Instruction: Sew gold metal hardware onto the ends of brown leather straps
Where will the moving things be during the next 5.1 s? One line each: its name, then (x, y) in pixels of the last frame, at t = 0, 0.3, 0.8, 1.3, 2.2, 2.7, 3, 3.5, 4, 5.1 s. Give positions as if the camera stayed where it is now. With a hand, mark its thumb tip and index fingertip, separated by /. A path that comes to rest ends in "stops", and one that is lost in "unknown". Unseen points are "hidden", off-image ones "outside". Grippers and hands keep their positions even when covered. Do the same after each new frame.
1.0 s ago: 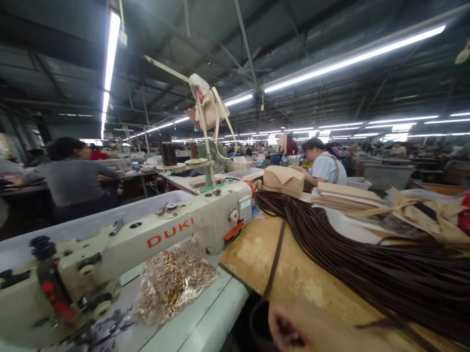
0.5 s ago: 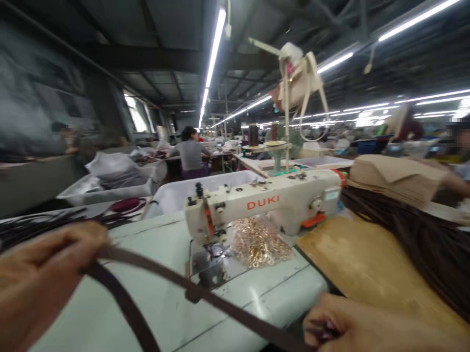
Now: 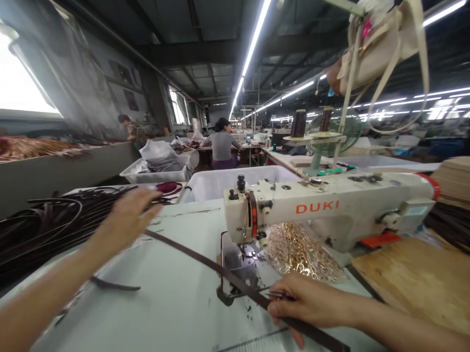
long brown leather strap: (173, 244) (165, 221) (180, 211) (173, 209) (166, 217) (161, 218) (161, 220) (163, 219) (170, 217) (177, 213)
gold metal swivel clasp: hidden hidden hidden hidden (276, 267) (266, 270) (258, 270) (262, 275) stops
small thread snips: (275, 294) (255, 272) hidden hidden (297, 254) (291, 269) (291, 266) (290, 261) (276, 276) (275, 286)
left hand: (175, 217)/(180, 211) (235, 279)/(239, 289) (249, 286)/(258, 282) (242, 274)/(250, 278) (256, 273)/(257, 285) (252, 272)/(253, 285) (253, 275)/(257, 268) (254, 278)/(259, 281) (250, 289)/(263, 281) (253, 278)/(261, 279)
right hand: (270, 310)/(276, 325) (252, 296)/(252, 306) (280, 251)/(287, 264) (286, 240)/(287, 242) (278, 259)/(283, 269) (268, 272)/(272, 274) (275, 281)/(264, 284) (272, 269)/(280, 273) (260, 283)/(260, 288) (270, 285)/(263, 285)

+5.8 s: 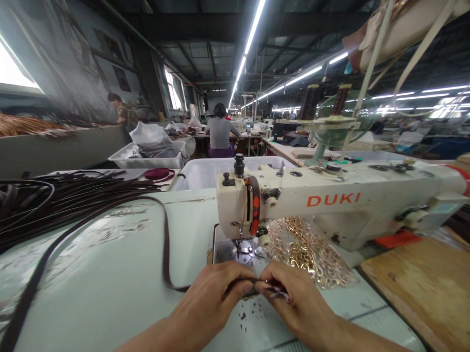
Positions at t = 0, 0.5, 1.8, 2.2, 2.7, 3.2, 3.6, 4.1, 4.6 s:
long brown leather strap: (159, 201) (163, 195) (163, 189) (164, 203) (182, 238) (159, 204) (143, 196) (146, 194) (172, 187)
gold metal swivel clasp: (261, 284) (246, 278) (244, 266) (239, 269) (236, 279) (241, 273) (239, 272) (243, 283) (253, 273)
small thread snips: (279, 292) (253, 272) hidden hidden hidden hidden hidden (253, 270) (261, 276)
left hand: (251, 284)/(258, 285) (235, 275)/(234, 280) (234, 258)/(240, 257) (226, 259)/(242, 256) (208, 266)/(228, 257) (228, 257)/(242, 252) (233, 258)/(237, 258) (233, 264)/(234, 267) (240, 268)/(240, 255)
right hand: (265, 288)/(266, 294) (246, 281)/(248, 278) (256, 269)/(244, 267) (250, 276)/(250, 275) (252, 280)/(252, 281) (254, 276)/(249, 273) (265, 276)/(243, 264) (247, 276)/(244, 264) (264, 276)/(250, 269)

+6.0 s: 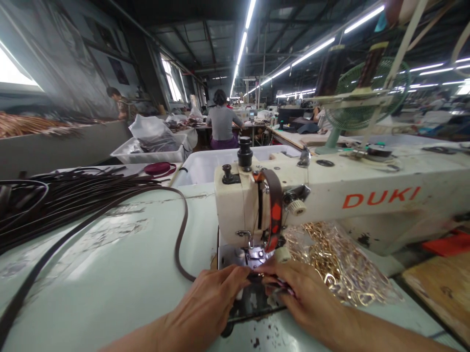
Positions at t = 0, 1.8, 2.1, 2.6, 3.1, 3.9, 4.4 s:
long brown leather strap: (169, 189) (159, 189) (146, 190) (145, 188) (153, 187) (143, 192) (152, 191)
gold metal swivel clasp: (269, 280) (252, 291) (252, 286) (252, 281) (251, 275) (252, 277) hidden
small thread snips: (283, 286) (279, 299) hidden hidden hidden (266, 288) (263, 285)
left hand: (242, 288)/(252, 283) (241, 281)/(242, 285) (241, 283)/(245, 275) (241, 286)/(246, 281) (241, 270)/(246, 265) stops
right hand: (285, 287)/(257, 270) (268, 286)/(254, 293) (257, 294)/(249, 294) (261, 289)/(257, 292) (271, 278)/(255, 267) (269, 277)/(254, 274) (282, 281)/(259, 271)

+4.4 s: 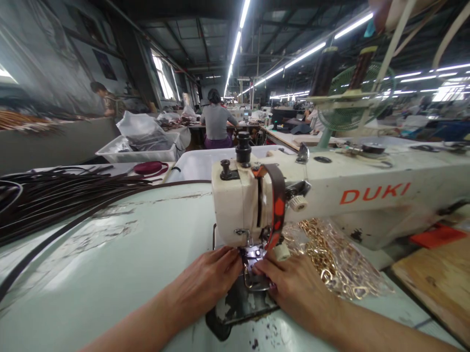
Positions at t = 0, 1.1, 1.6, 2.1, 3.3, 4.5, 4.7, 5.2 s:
long brown leather strap: (143, 190) (129, 193) (137, 183) (146, 189) (153, 189) outside outside (256, 348)
gold metal swivel clasp: hidden (243, 276) (248, 269) (253, 262) (255, 255) hidden hidden hidden
small thread snips: (261, 285) (261, 249) (264, 250) (268, 252) hidden hidden hidden hidden
left hand: (238, 270)/(244, 266) (235, 255)/(242, 260) (236, 257)/(243, 252) (236, 264)/(241, 257) (234, 256)/(238, 258) (257, 347)/(269, 311) outside/(266, 301) outside/(255, 296)
right hand: (279, 280)/(257, 271) (269, 255)/(264, 257) (275, 288)/(259, 284) (268, 253)/(262, 250) (261, 251)/(259, 255) (259, 259)/(261, 249) (257, 264)/(257, 252) (260, 245)/(262, 245)

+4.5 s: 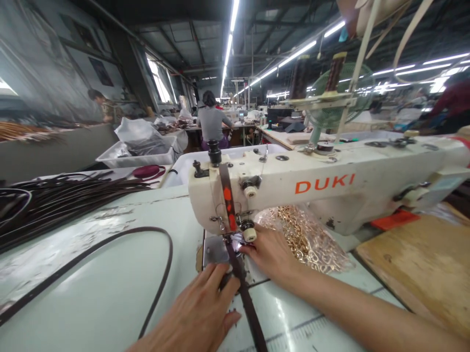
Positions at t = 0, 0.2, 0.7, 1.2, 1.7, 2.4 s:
long brown leather strap: (256, 328) (252, 325) (235, 315) (239, 322) (236, 318) (239, 314)
left hand: (233, 312)/(246, 286) (234, 319)/(245, 279) (226, 322)/(236, 275) (228, 298)/(231, 276) (216, 252)/(220, 258) (221, 323)/(232, 272)
right hand: (242, 247)/(245, 239) (240, 251)/(241, 241) (244, 234)/(246, 235) (236, 250)/(243, 240) (237, 254)/(237, 246) (247, 269)/(250, 254)

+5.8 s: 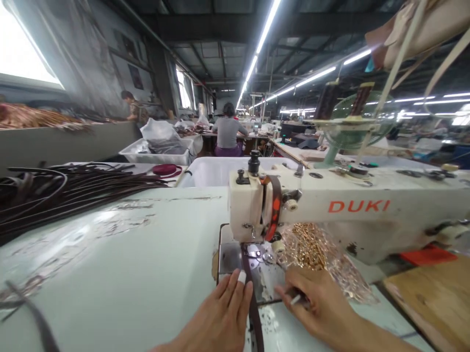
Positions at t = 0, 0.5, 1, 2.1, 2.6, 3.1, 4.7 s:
long brown leather strap: (254, 313) (249, 267) (249, 279) (256, 320) outside (256, 318) (250, 278)
small thread snips: (297, 298) (300, 296) (303, 293) hidden hidden hidden (287, 318)
left hand: (243, 321)/(252, 287) (248, 307)/(254, 284) (247, 313)/(253, 284) outside/(251, 290) outside/(251, 291) outside/(252, 288) (252, 286)/(250, 279)

